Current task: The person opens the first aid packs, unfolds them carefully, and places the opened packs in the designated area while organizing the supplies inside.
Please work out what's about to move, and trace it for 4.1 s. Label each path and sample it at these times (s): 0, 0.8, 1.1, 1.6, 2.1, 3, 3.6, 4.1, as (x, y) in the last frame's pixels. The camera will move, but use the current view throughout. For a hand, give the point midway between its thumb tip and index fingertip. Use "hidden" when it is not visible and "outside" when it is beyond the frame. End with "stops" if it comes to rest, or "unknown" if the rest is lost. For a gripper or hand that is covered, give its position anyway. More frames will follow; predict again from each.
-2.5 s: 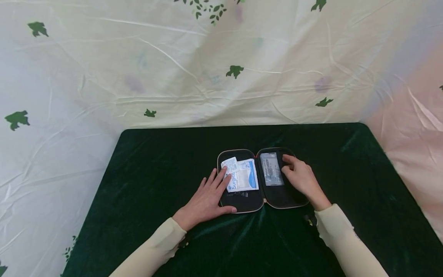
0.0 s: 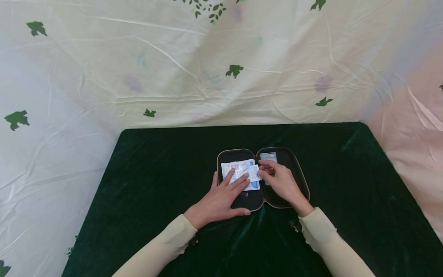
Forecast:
small square wipe sachet: (253, 173) (263, 173) (272, 172) (286, 175) (295, 180) (298, 191) (294, 193) (287, 194)
left hand: (251, 195) (252, 194) (255, 197) (260, 201) unknown
right hand: (259, 166) (270, 165) (280, 165) (294, 168) (303, 173) (304, 183) (299, 186) (292, 187)

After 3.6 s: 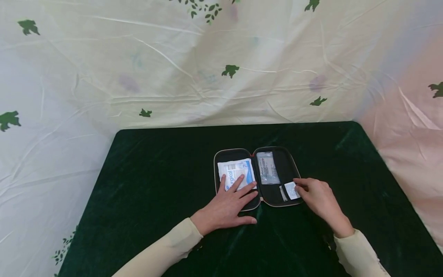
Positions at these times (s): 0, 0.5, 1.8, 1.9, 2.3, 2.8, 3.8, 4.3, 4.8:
small square wipe sachet: (290, 192) (282, 192) (277, 193) (277, 193) (275, 193) (271, 194) stops
right hand: (295, 184) (288, 185) (286, 183) (286, 183) (285, 184) (287, 179) (261, 170) (252, 170) (256, 165)

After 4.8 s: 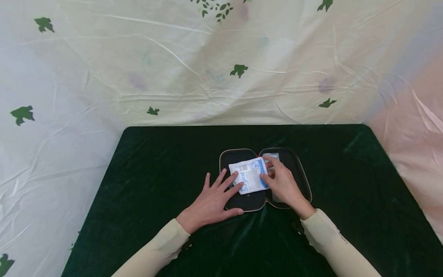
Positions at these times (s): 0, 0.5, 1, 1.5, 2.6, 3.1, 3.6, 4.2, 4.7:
white and blue surgical dressing pack: (249, 175) (264, 174) (283, 170) (291, 169) stops
tape roll in clear wrapper: hidden (239, 184) (239, 184) (239, 184) (239, 184) (239, 184) (236, 185) (235, 190) (234, 196)
right hand: (263, 166) (278, 164) (299, 160) (306, 160) (271, 176) (246, 190) (239, 191) (238, 193) (237, 196)

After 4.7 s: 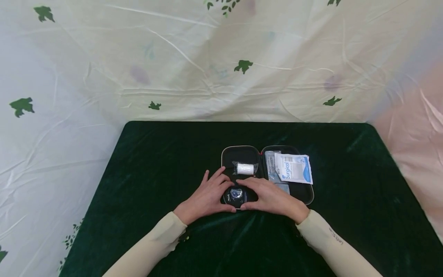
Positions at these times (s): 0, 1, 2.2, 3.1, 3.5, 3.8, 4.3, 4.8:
wrapped white bandage roll: (246, 169) (245, 169) (247, 175) (250, 175) (251, 175) stops
left hand: (236, 197) (238, 195) (245, 182) (253, 184) stops
right hand: (239, 193) (243, 171) (250, 172) (260, 185) stops

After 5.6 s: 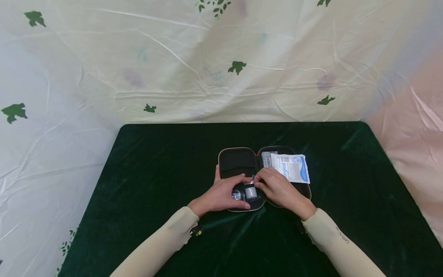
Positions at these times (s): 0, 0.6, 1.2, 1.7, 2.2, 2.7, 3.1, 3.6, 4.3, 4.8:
left hand: (251, 191) (249, 196) (250, 198) (249, 198) (246, 190) (229, 184) (225, 184) unknown
right hand: (255, 184) (255, 184) (255, 185) (255, 185) (255, 183) (267, 179) (283, 172) (289, 173) (291, 175) (294, 172)

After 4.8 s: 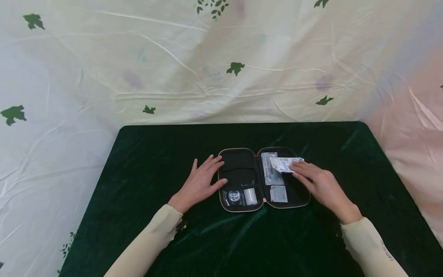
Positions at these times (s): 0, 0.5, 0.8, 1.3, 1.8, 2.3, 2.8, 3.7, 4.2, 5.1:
white and blue surgical dressing pack: (287, 165) (285, 159) (275, 164) (254, 177) (241, 182) (242, 184) (240, 182) (240, 184) (240, 183) (238, 174)
right hand: (293, 173) (299, 160) (288, 159) (261, 163) (243, 166) (241, 164) (243, 185) (242, 193) (242, 191) (238, 183)

